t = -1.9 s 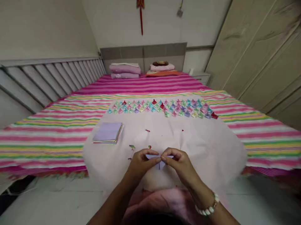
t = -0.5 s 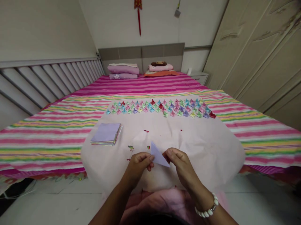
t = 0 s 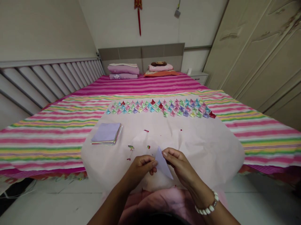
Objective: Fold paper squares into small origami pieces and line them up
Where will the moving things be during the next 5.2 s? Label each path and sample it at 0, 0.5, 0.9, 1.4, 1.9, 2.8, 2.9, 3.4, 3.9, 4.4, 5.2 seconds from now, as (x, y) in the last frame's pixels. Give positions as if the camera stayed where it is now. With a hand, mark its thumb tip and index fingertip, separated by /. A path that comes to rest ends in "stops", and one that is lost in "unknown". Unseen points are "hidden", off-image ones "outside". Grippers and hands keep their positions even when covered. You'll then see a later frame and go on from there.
lavender folded origami paper: (163, 164) (160, 157) (160, 154) (159, 154) (155, 154) (154, 152) (156, 153) (157, 158) (159, 158) (158, 157) (164, 158)
left hand: (157, 162)/(157, 169) (156, 155)/(160, 156) (159, 158)/(150, 145) (159, 158)/(154, 146) (157, 155)/(156, 146) (156, 157)/(157, 144) (155, 158)/(158, 145) (153, 160)/(154, 143) (158, 157)/(155, 152) (157, 157)/(157, 149) (155, 154)/(155, 157)
right hand: (163, 151)/(164, 160) (158, 156)/(160, 158) (162, 153)/(161, 156) (163, 154)/(161, 155) (162, 158)/(155, 154) (162, 159)/(156, 151) (162, 158)/(157, 150) (165, 158)/(158, 152) (168, 158)/(161, 153) (165, 159)/(160, 152) (162, 157)/(158, 155)

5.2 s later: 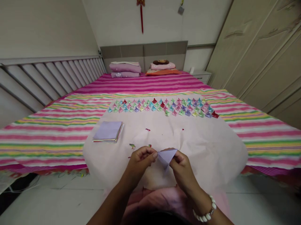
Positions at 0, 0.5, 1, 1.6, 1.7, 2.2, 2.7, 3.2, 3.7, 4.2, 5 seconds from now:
lavender folded origami paper: (166, 157) (165, 160) (166, 156) (165, 156) (164, 156) (161, 161) (159, 162) (155, 158) (156, 161) (154, 154) (155, 157)
left hand: (157, 153)/(157, 156) (157, 155)/(153, 162) (166, 179)/(161, 164) (163, 164)/(160, 159) (166, 167)/(160, 157) (155, 163)/(158, 150) (156, 162)/(158, 155) (156, 156)/(152, 148) (158, 159)/(156, 142) (158, 150)/(157, 154) (156, 147)/(158, 149)
right hand: (163, 156)/(160, 154) (161, 159)/(160, 158) (164, 155)/(163, 153) (163, 157)/(163, 159) (164, 156)/(163, 158) (167, 162)/(160, 157) (167, 164)/(159, 159) (162, 169)/(154, 156) (161, 156)/(163, 160) (160, 155)/(161, 160) (156, 162)/(160, 168)

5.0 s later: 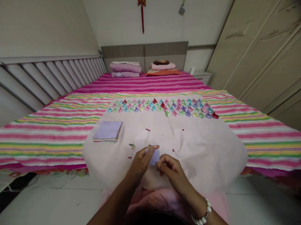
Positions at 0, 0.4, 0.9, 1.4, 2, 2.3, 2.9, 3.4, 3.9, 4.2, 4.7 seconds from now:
lavender folded origami paper: (155, 157) (158, 150) (157, 151) (161, 155) (160, 158) (160, 159) (159, 158) (159, 158) (159, 155) (159, 155) (160, 152)
left hand: (156, 148)/(158, 149) (155, 150)/(153, 162) (159, 156)/(148, 152) (159, 159)/(154, 153) (160, 160)/(158, 158) (159, 159)/(161, 157) (157, 158)/(158, 156) (156, 158)/(158, 159) (160, 161)/(160, 162) (162, 162)/(159, 145) (161, 153)/(157, 160)
right hand: (156, 162)/(160, 168) (160, 158)/(162, 163) (161, 158)/(162, 162) (163, 156)/(165, 149) (162, 160)/(162, 156) (163, 159)/(162, 158) (162, 158)/(160, 156) (162, 159)/(162, 157) (166, 160)/(162, 156) (162, 158)/(162, 150) (162, 155)/(165, 141)

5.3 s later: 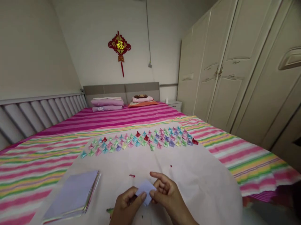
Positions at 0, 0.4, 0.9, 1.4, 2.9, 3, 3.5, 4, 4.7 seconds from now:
lavender folded origami paper: (146, 191) (144, 161) (142, 153) (141, 157) (140, 157) (141, 157) (141, 160) stops
left hand: (147, 192)/(145, 203) (144, 162)/(143, 170) (141, 153)/(142, 158) (139, 156)/(140, 156) (140, 159)/(140, 160) (140, 158)/(139, 160) (140, 160)/(138, 156) (144, 164)/(144, 158) (140, 159)/(142, 165)
right hand: (149, 192)/(150, 175) (145, 161)/(148, 165) (144, 151)/(145, 156) (143, 154)/(143, 156) (141, 158)/(144, 159) (141, 158)/(144, 159) (141, 158)/(144, 154) (144, 156)/(144, 157) (143, 158)/(143, 161)

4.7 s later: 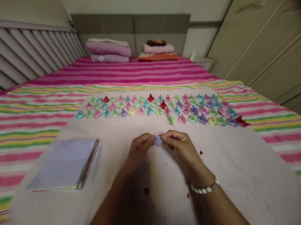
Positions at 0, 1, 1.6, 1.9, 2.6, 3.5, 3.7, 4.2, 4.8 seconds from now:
left hand: (156, 136)/(157, 145) (160, 141)/(155, 137) (159, 138)/(158, 136) (159, 139)/(157, 135) (157, 138)/(158, 137) (154, 141)/(156, 134) (155, 139)/(158, 135) (157, 136)/(153, 131) (159, 138)/(155, 133)
right hand: (161, 137)/(160, 140) (164, 133)/(163, 138) (164, 134)/(161, 136) (164, 134)/(160, 135) (161, 139)/(158, 140) (161, 140)/(155, 137) (162, 140)/(157, 136) (160, 140)/(157, 133) (162, 136)/(164, 129)

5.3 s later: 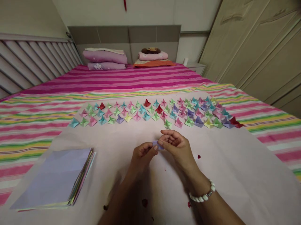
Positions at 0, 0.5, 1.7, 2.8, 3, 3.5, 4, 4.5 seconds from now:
left hand: (158, 146)/(159, 149) (159, 147)/(159, 154) (158, 145)/(157, 150) (156, 147)/(151, 145) (157, 148)/(150, 146) (159, 148)/(154, 146) (155, 146)/(155, 145) (157, 146)/(155, 149)
right hand: (159, 142)/(162, 132) (160, 139)/(163, 145) (158, 141)/(158, 143) (157, 147)/(157, 141) (156, 148)/(158, 143) (156, 148)/(156, 144) (158, 147)/(158, 145) (159, 147)/(158, 146)

